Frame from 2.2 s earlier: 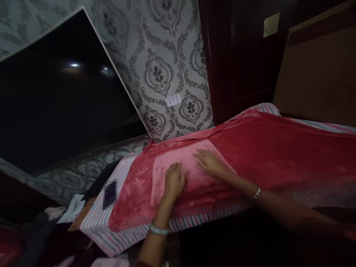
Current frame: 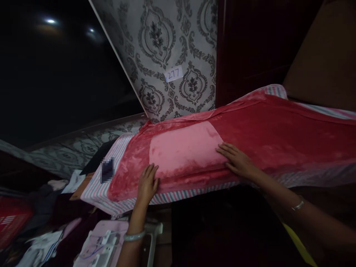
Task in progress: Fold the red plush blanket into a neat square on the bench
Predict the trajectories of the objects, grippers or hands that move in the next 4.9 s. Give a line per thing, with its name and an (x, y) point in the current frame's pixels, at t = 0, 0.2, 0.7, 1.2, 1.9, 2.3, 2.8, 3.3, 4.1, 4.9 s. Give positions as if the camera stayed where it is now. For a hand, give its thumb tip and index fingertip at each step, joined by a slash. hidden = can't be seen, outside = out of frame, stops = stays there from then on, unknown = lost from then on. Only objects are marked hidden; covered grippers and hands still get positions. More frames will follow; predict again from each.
left hand: (156, 178)/(158, 166) (157, 176)/(164, 163) (154, 175)/(165, 165) (155, 179)/(164, 166) (170, 136)/(167, 131) (169, 138)/(165, 136) (170, 138)/(165, 137) (169, 137)/(165, 135) (180, 143)/(176, 136) (176, 140)/(172, 133)
right hand: (225, 161)/(215, 149) (223, 161)/(209, 149) (221, 160)/(206, 154) (224, 160)/(211, 154) (186, 132)/(186, 125) (187, 133)/(189, 130) (188, 134)/(190, 131) (187, 133)/(188, 130) (182, 141)/(180, 135) (184, 138)/(182, 131)

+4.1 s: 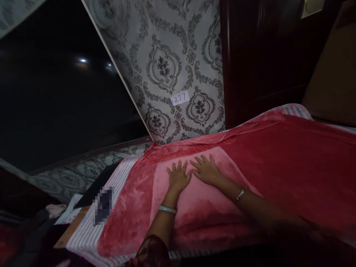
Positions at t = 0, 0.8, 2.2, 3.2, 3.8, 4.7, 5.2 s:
folded pink plush blanket: (201, 191) (201, 191) (201, 191) (203, 189) (202, 188) (203, 195) (208, 197)
left hand: (191, 173)/(186, 163) (186, 170)/(181, 161) (203, 208)/(198, 188) (157, 204)/(155, 198) (158, 199)/(150, 184) (159, 185)/(150, 173) (161, 196)/(159, 189)
right hand: (194, 171)/(190, 163) (196, 168)/(193, 159) (213, 198)/(207, 182) (246, 179)/(245, 172) (238, 179)/(235, 159) (235, 168)/(231, 150) (241, 171)/(238, 161)

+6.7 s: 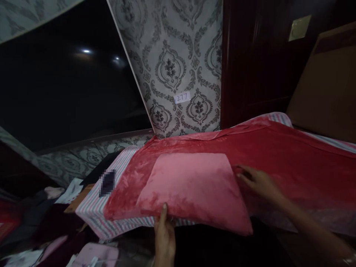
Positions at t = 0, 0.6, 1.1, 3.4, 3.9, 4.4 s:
folded pink plush blanket: (195, 189) (191, 190) (190, 185) (236, 158) hidden hidden
left hand: (166, 204)/(161, 199) (180, 205)/(175, 202) (170, 192)/(164, 187) unknown

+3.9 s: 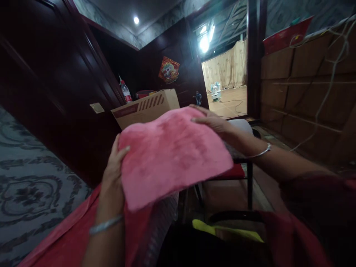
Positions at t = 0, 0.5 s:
folded pink plush blanket: (171, 154) (223, 131)
right hand: (190, 121)/(188, 106) (235, 109)/(238, 99)

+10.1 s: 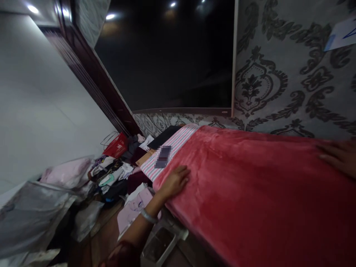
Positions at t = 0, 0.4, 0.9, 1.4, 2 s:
red plush blanket: (273, 193) (287, 220) outside (354, 258) (349, 217)
left hand: (187, 177)/(189, 170) (155, 182)/(155, 183) (151, 182)/(152, 184) (228, 186)/(232, 175) (269, 188)/(270, 173)

